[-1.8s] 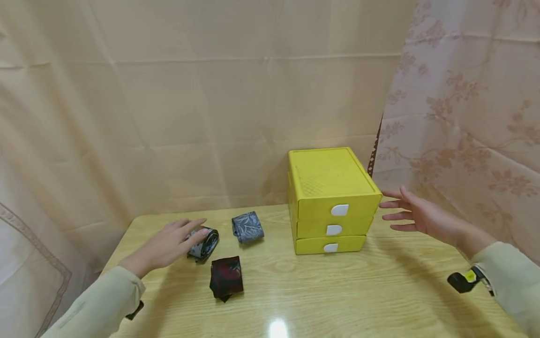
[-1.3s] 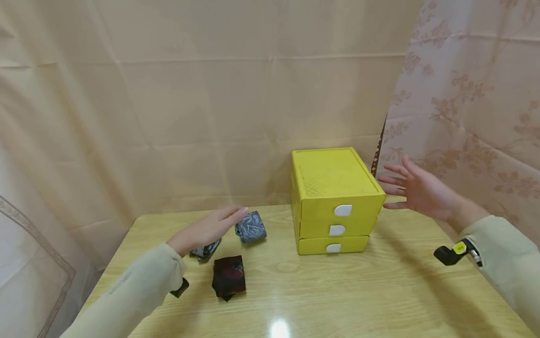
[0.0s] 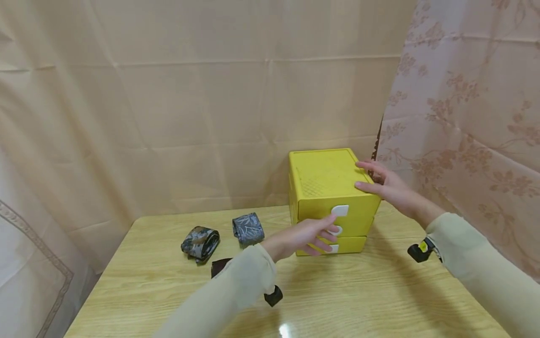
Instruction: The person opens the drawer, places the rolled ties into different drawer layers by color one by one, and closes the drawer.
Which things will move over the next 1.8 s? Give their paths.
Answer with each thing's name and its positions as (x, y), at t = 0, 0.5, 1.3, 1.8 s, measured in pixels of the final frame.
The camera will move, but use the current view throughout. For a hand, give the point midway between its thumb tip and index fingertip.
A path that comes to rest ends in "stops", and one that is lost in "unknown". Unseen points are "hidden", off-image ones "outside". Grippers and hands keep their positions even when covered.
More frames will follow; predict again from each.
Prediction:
left hand: (339, 224) (344, 214) (348, 215) (348, 216)
right hand: (357, 174) (354, 185) stops

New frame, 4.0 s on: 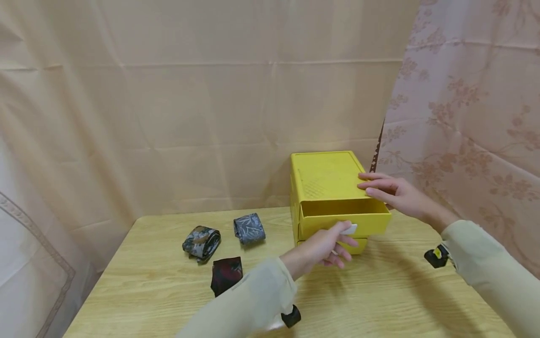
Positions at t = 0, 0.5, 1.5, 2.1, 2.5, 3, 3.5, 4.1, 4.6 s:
yellow plastic drawer with white handle: (344, 219) (347, 223) (351, 233) (353, 236) (355, 239) stops
left hand: (357, 235) (359, 244) (365, 261) (366, 269) (369, 273) (371, 278) (372, 284) (372, 287) (351, 291)

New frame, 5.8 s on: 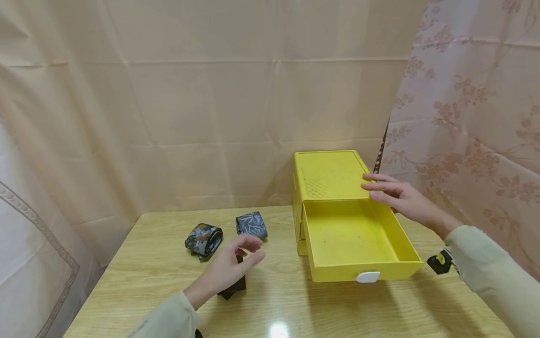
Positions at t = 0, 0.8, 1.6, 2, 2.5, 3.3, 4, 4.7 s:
left hand: (265, 250) (233, 243) (232, 262) (233, 262) (238, 267) (241, 268) stops

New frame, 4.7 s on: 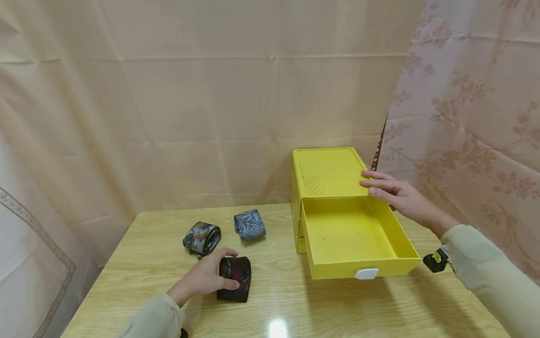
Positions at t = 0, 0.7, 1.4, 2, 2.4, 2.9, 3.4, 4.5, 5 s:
dark red patterned rolled tie: (235, 279) (235, 280) (236, 279) (235, 278) (235, 272) (237, 272) (239, 273) (249, 269) (251, 269)
left hand: (240, 269) (241, 270) (241, 270) (241, 268) (242, 263) (242, 265) (244, 264) (255, 260) (257, 260)

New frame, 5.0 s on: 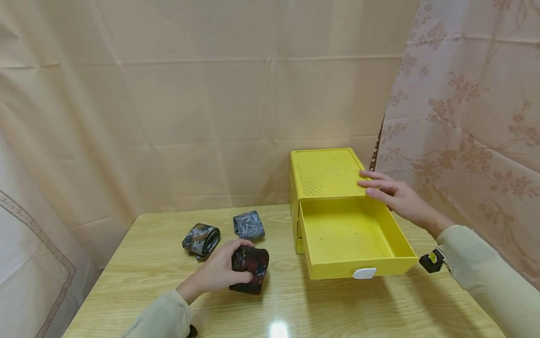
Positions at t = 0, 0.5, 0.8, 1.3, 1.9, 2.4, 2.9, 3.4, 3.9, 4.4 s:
dark red patterned rolled tie: (250, 269) (252, 268) (254, 267) (259, 263) (271, 250) (278, 246) (281, 245) (289, 238) (291, 227) (317, 224)
left hand: (255, 260) (258, 259) (259, 258) (265, 253) (276, 240) (282, 236) (287, 235) (294, 228) (296, 217) (321, 212)

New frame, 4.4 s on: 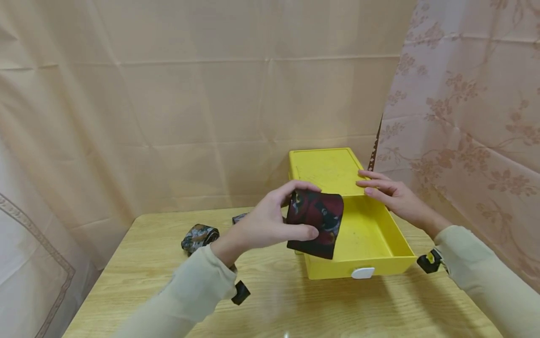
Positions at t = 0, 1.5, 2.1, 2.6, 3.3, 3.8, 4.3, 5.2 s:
dark red patterned rolled tie: (315, 223) (356, 228) (356, 230) (353, 234) (352, 234) (350, 232) (348, 233) (345, 234)
left hand: (319, 211) (362, 216) (359, 218) (361, 223) (355, 225) (343, 222) (343, 227) (342, 237)

